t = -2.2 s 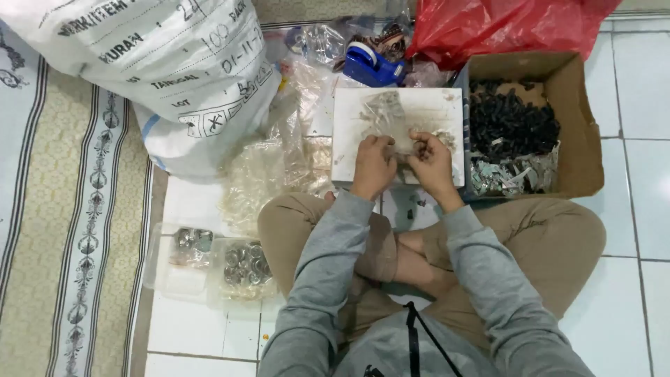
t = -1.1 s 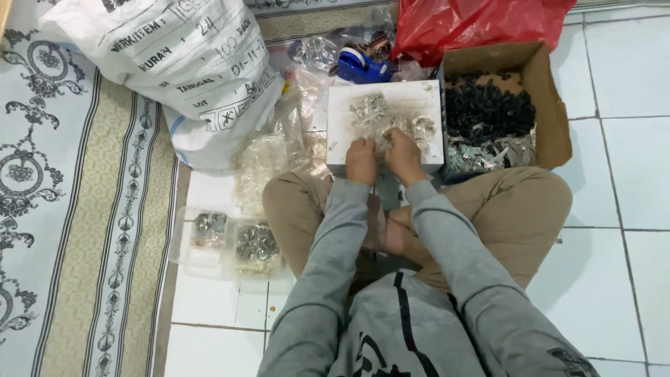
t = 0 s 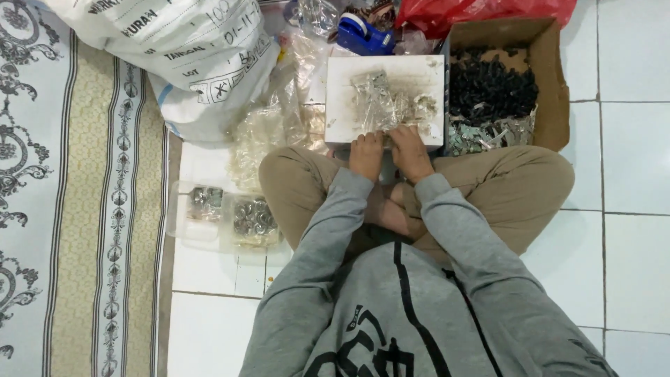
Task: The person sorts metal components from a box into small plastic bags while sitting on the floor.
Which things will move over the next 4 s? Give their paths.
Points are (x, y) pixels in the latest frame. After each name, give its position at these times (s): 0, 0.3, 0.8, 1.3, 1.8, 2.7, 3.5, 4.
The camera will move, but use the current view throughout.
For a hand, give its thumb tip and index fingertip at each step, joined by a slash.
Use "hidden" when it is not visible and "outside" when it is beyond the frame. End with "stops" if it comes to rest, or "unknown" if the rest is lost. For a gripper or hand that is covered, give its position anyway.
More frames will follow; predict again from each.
left hand: (376, 143)/(378, 135) (380, 146)/(382, 135) (369, 148)/(370, 136) (372, 141)/(376, 135) (370, 126)/(366, 120) (368, 111)/(362, 97) (398, 118)/(385, 95) (395, 117)/(383, 94)
right hand: (396, 145)/(388, 136) (399, 144)/(388, 132) (385, 159)/(378, 139) (396, 126)/(394, 116) (387, 133)/(386, 122) (385, 98)/(394, 88) (377, 24)/(375, 8) (373, 24)/outside

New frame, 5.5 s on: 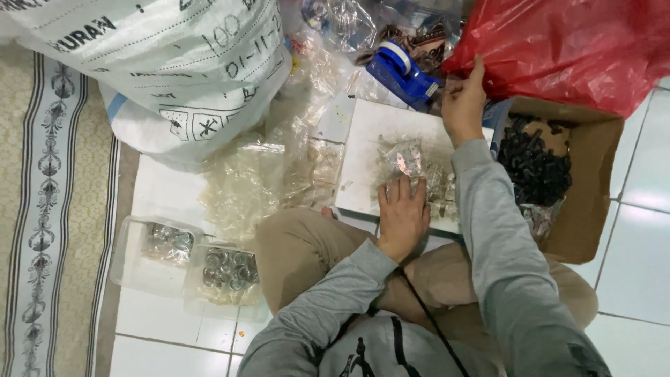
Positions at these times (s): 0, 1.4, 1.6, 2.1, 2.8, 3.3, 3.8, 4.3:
clear plastic bag filled with metal parts: (404, 164) (402, 171) (406, 168) (416, 199) (402, 192) (212, 291) (221, 280) (234, 272)
left hand: (427, 207)/(421, 178) (407, 202)/(408, 197) (419, 195)/(416, 188) (401, 179)/(392, 176) (375, 194)/(362, 177) (215, 304)/(210, 295) (242, 300)/(237, 287) (296, 271)/(292, 255)
right hand: (450, 92)/(477, 54) (453, 187)/(484, 169) (444, 203)/(468, 172) (427, 203)/(441, 173) (416, 183)/(432, 161) (220, 279)/(199, 262) (236, 299)/(218, 286) (325, 275)/(310, 256)

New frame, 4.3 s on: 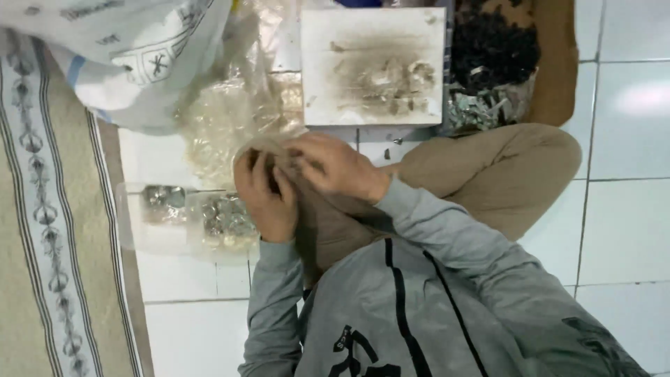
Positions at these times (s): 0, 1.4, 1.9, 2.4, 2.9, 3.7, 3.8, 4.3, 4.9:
bunch of flat metal strips: hidden (497, 108) (512, 104) (519, 97) (459, 60) (381, 67) (387, 68) (387, 74) (387, 74)
left hand: (273, 166)/(265, 150) (497, 108)/(500, 102) (512, 93)/(517, 89) (509, 86)/(512, 86) (449, 45)/(452, 43) (388, 81)/(369, 57) (389, 78)/(373, 57) (506, 102)/(509, 90) (504, 102)/(507, 91)
right hand: (299, 161)/(281, 144) (513, 112)/(513, 92) (527, 93)/(525, 86) (541, 87)/(543, 80) (476, 46)/(477, 37) (402, 62)/(394, 42) (414, 57)/(407, 40) (541, 96)/(540, 89) (526, 105)/(524, 96)

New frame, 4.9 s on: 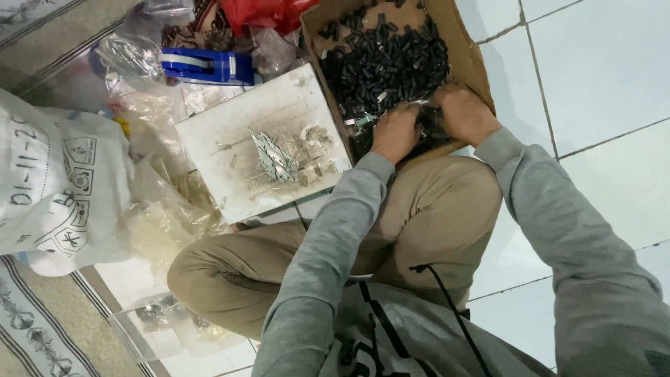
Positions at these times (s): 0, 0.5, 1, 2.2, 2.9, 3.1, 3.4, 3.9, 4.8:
bunch of flat metal strips: (427, 117) (432, 110) (420, 117) (270, 150) hidden hidden hidden hidden hidden
small clear plastic bag: hidden hidden hidden hidden hidden hidden hidden (140, 232) (239, 205)
left hand: (417, 124)/(417, 109) (423, 105)/(419, 93) (410, 105)/(405, 106) (267, 161)/(255, 144) (285, 180)/(259, 160) (278, 180)/(253, 160) (157, 224)/(146, 232) (135, 251)/(120, 245) (195, 191)/(190, 183)
right hand: (444, 115)/(440, 105) (440, 120)/(443, 109) (437, 116)/(439, 113) (271, 157)/(276, 141) (281, 192)/(266, 164) (281, 193)/(268, 160) (281, 192)/(272, 156) (273, 200)/(270, 161) (290, 220)/(272, 193)

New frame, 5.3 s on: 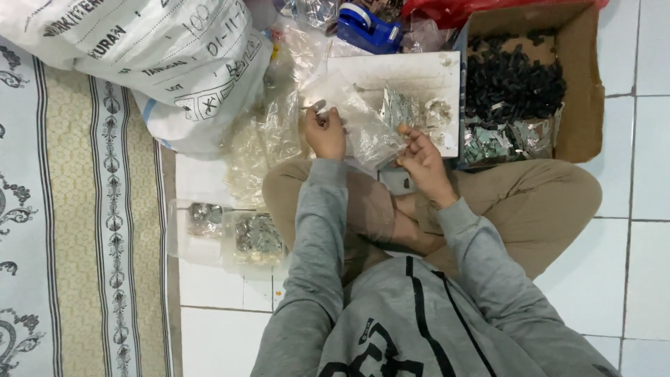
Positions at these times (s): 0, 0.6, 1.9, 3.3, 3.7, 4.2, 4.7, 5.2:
small clear plastic bag: (361, 126) (368, 126) (382, 173) (362, 136) (353, 109) stops
left hand: (334, 110)/(326, 104) (351, 115)/(312, 100) (379, 170)/(375, 167) (371, 175)/(369, 165) (358, 129)/(359, 128) (362, 125)/(360, 128) (361, 127)/(361, 121) (365, 127)/(367, 115)
right hand: (398, 160)/(401, 126) (401, 153)/(406, 132) (390, 172)/(394, 153) (392, 159)/(391, 146) (391, 122)/(416, 107) (399, 116)/(409, 105) (408, 111)/(411, 105) (397, 124)/(400, 110)

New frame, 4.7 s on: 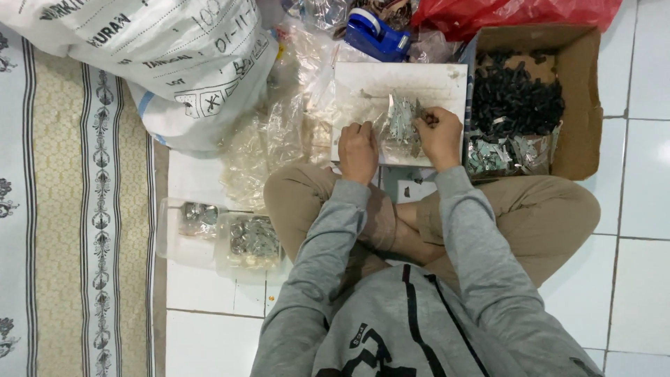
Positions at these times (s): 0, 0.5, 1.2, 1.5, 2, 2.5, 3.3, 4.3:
single flat metal strip: hidden hidden hidden hidden hidden (412, 131) (403, 116) (385, 127)
left hand: (368, 134)/(369, 127) (373, 134)/(375, 122) (383, 140)/(387, 121) (379, 136)/(382, 123) (377, 134)/(379, 124) (378, 131)/(378, 127) stops
right hand: (417, 120)/(420, 114) (404, 132)/(408, 118) (390, 130)/(393, 110) (423, 153)/(434, 137) (425, 161)/(427, 151) (405, 137)/(418, 128) (409, 137)/(413, 127) (391, 132)/(387, 121)

